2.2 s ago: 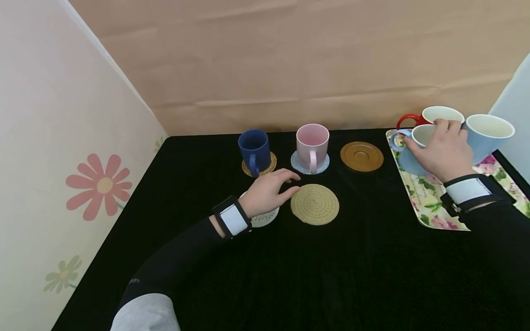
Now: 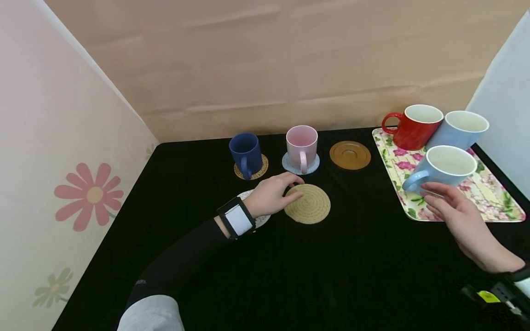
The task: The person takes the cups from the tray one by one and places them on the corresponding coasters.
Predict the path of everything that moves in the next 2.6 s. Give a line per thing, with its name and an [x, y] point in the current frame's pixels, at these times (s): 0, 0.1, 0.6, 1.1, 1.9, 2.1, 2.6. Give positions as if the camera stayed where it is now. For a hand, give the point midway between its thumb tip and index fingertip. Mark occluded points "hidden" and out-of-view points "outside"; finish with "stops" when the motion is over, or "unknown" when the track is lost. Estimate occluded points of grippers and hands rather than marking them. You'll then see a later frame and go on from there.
left hand: [307, 189] [308, 189] [303, 190] [328, 183] [348, 172] [348, 173] unknown
right hand: [432, 191] [431, 188] [415, 170] [429, 178] [447, 186] [449, 187] unknown

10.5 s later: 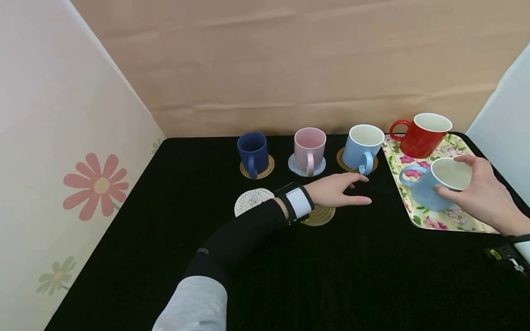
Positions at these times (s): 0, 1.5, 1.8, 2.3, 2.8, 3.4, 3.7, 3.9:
light blue mug: [441, 183] [445, 190] [442, 179] [402, 184] [342, 186] [291, 194] [272, 192] [264, 191]
left hand: [376, 190] [430, 195] [424, 186] [381, 189] [322, 196] [272, 208] [255, 210] [249, 210]
right hand: [458, 171] [456, 171] [464, 166] [437, 172] [386, 189] [339, 200] [312, 200] [298, 198]

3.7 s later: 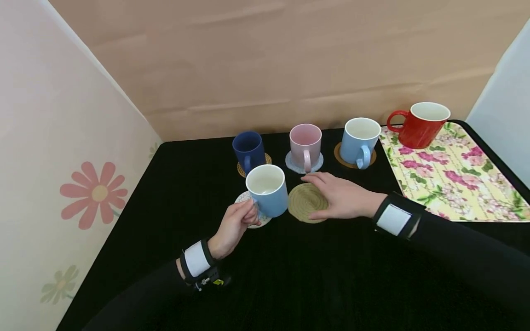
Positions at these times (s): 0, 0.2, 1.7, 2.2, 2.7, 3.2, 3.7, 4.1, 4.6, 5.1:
light blue mug: [267, 191] [259, 190] [246, 195] stops
left hand: [251, 211] [245, 211] [245, 218] [250, 218] [252, 217] [251, 217] [251, 217] [257, 218] [246, 225] [249, 195]
right hand: [310, 198] [296, 195] [266, 204] [267, 205] [266, 204] [266, 204] [266, 205] [266, 205] [290, 200] [359, 179]

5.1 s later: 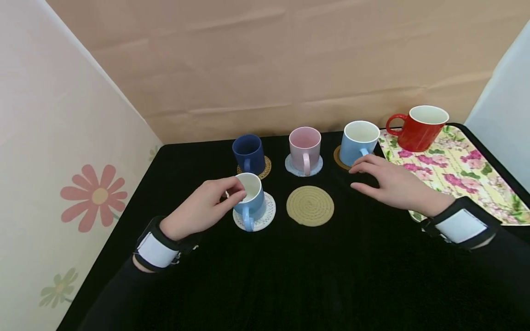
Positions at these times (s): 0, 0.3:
left hand: [248, 198] [283, 200]
right hand: [358, 182] [397, 158]

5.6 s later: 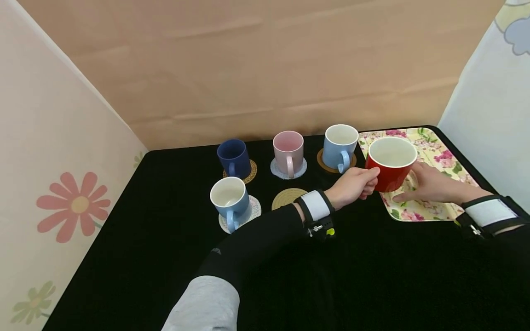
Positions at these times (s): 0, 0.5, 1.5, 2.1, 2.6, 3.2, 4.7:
red mug: [390, 164] [351, 175] [301, 180] [294, 188] [291, 189] [291, 192] [294, 194]
left hand: [380, 179] [340, 192] [294, 202] [292, 211] [295, 214] [300, 217] [310, 220]
right hand: [400, 178] [379, 185] [342, 196] [317, 207] [309, 209] stops

